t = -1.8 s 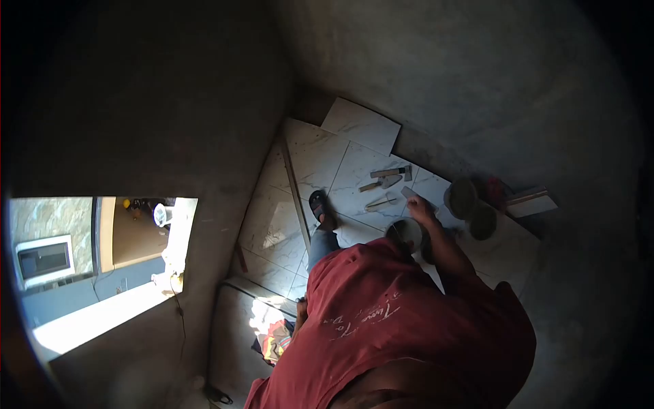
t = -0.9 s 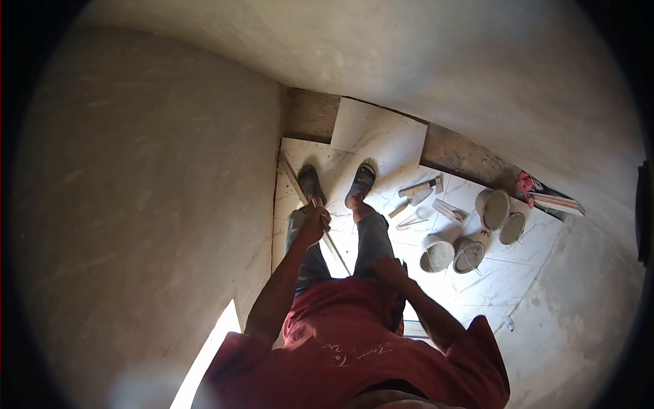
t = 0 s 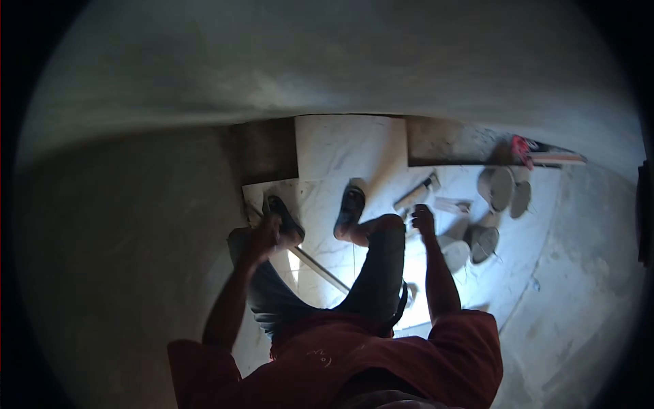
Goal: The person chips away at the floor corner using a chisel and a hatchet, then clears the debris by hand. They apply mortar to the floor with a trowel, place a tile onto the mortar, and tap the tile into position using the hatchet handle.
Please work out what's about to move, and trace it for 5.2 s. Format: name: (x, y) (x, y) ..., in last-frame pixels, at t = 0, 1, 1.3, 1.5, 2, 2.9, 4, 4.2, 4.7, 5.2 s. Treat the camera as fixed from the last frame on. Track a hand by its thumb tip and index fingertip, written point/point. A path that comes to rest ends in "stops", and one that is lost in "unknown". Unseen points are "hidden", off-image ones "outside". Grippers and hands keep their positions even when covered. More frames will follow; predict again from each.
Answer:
wooden-handled hatchet: (418, 190) (435, 183) (394, 162) (333, 161) (275, 153) (272, 170) (271, 160) (268, 146) (268, 162) (267, 151)
left hand: (278, 223)/(280, 222) (242, 146)/(245, 143) (237, 139)/(241, 137) (236, 138)/(240, 136) stops
right hand: (412, 214)/(412, 210) (421, 188)/(431, 187) (388, 171)/(389, 162) (338, 163)/(329, 152) (276, 153)/(272, 149) (273, 162)/(268, 157) (269, 160)/(264, 153) (272, 155)/(267, 149) (271, 160)/(267, 155) (268, 156)/(262, 149)

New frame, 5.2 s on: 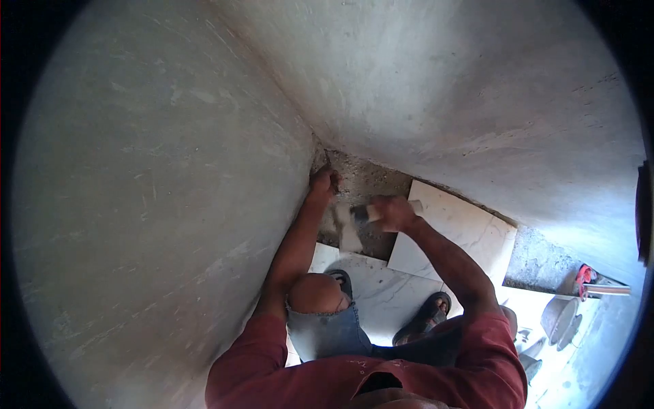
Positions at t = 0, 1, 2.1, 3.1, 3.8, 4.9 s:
wooden-handled hatchet: (374, 213) (398, 237) (363, 211) (383, 212) (372, 209) (404, 219)
thin metal chisel: (331, 174) (364, 175) (360, 165) (363, 166) (365, 165) (369, 166)
left hand: (333, 167)/(334, 167) (360, 161)/(362, 160) (361, 154)/(360, 152) (359, 150)/(361, 149) (371, 149)/(365, 147) (370, 159)/(367, 147)
right hand: (377, 221)/(372, 207) (400, 232)/(393, 234) (373, 205)/(369, 208) (392, 205)/(390, 206) stops

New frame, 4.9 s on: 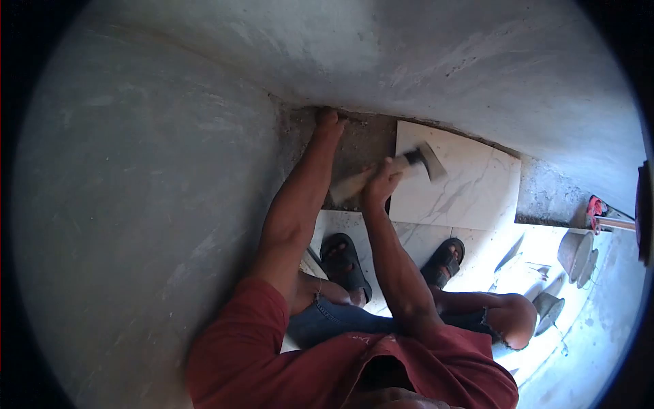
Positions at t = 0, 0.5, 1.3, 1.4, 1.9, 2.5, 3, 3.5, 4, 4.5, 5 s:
wooden-handled hatchet: (392, 169) (356, 159) (390, 168) (414, 178) (363, 163) (399, 167) (367, 166) (389, 179) (376, 196) (389, 149) (434, 200)
right hand: (373, 157)/(371, 160) (372, 159)/(373, 160) (376, 160)/(373, 164) (393, 165)/(391, 166) (373, 160)/(376, 164) (377, 160)/(385, 161) (363, 164)/(364, 165) (382, 183)/(389, 176) (396, 183)/(397, 180) (399, 157)/(394, 142) (454, 202)/(450, 189)

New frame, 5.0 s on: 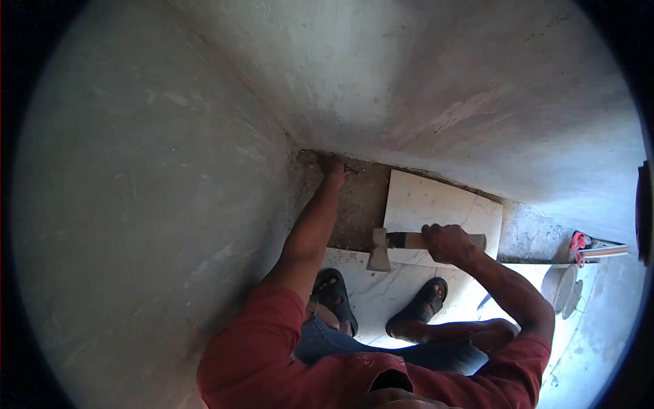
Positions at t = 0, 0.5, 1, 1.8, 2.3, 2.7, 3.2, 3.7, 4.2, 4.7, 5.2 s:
wooden-handled hatchet: (417, 240) (438, 236) (440, 249) (372, 230) (358, 226) (358, 229) (387, 213) (432, 235) (407, 230) (415, 238) (391, 231)
thin metal chisel: (343, 168) (344, 188) (349, 178) (345, 182) (345, 174) (346, 172) (315, 168) (322, 196) (330, 244) (315, 205) (309, 188)
left hand: (337, 153)/(333, 153) (340, 178)/(343, 177) (336, 162)/(343, 162) (331, 162)/(332, 161) (334, 161)/(339, 163) (334, 156)/(340, 158) (315, 161)/(320, 162) (322, 181)/(323, 184) (329, 245)/(331, 248) (310, 194)/(315, 190) (307, 178)/(309, 176)
right hand: (434, 241)/(431, 231) (453, 246)/(453, 234) (441, 263)/(443, 259) (372, 224)/(367, 225) (355, 220)/(349, 220) (354, 227)/(353, 226) (389, 221)/(390, 204) (440, 240)/(435, 225) (416, 235)/(410, 224) (427, 238)/(418, 227) (404, 230)/(393, 220)

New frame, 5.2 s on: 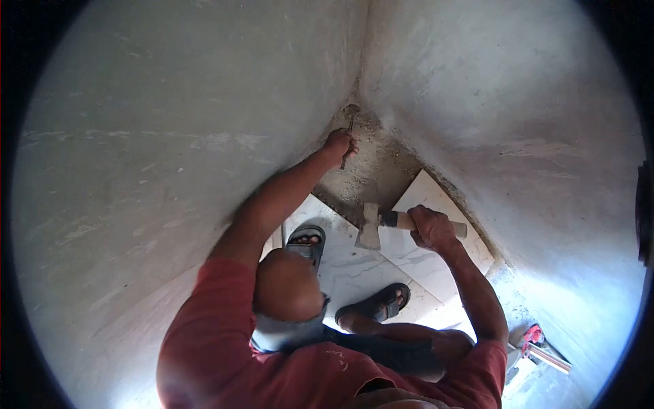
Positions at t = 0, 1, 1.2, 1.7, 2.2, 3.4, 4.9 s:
wooden-handled hatchet: (407, 222) (377, 212) (367, 209) (357, 236) (357, 234) (351, 246) (352, 247)
right hand: (418, 228)/(414, 213) (382, 220)/(385, 201) (372, 216)/(374, 198) (364, 233)/(364, 221) (366, 228)/(365, 214) (357, 248)/(356, 233) (358, 235)/(362, 218)

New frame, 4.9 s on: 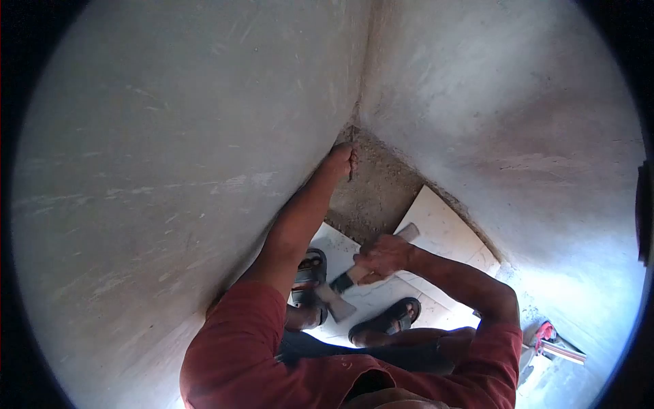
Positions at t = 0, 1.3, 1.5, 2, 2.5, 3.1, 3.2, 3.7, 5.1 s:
wooden-handled hatchet: (363, 268) (388, 196) (368, 257) (386, 197) (370, 232) (396, 242) (394, 247) (381, 234) (367, 214)
right hand: (368, 256)/(371, 239) (382, 223)/(387, 211) (374, 258)/(372, 241) (381, 215)/(390, 202) (375, 244)/(379, 227) (392, 254)/(399, 239) (391, 258)/(397, 245) (381, 244)/(386, 227) (362, 231)/(368, 224)

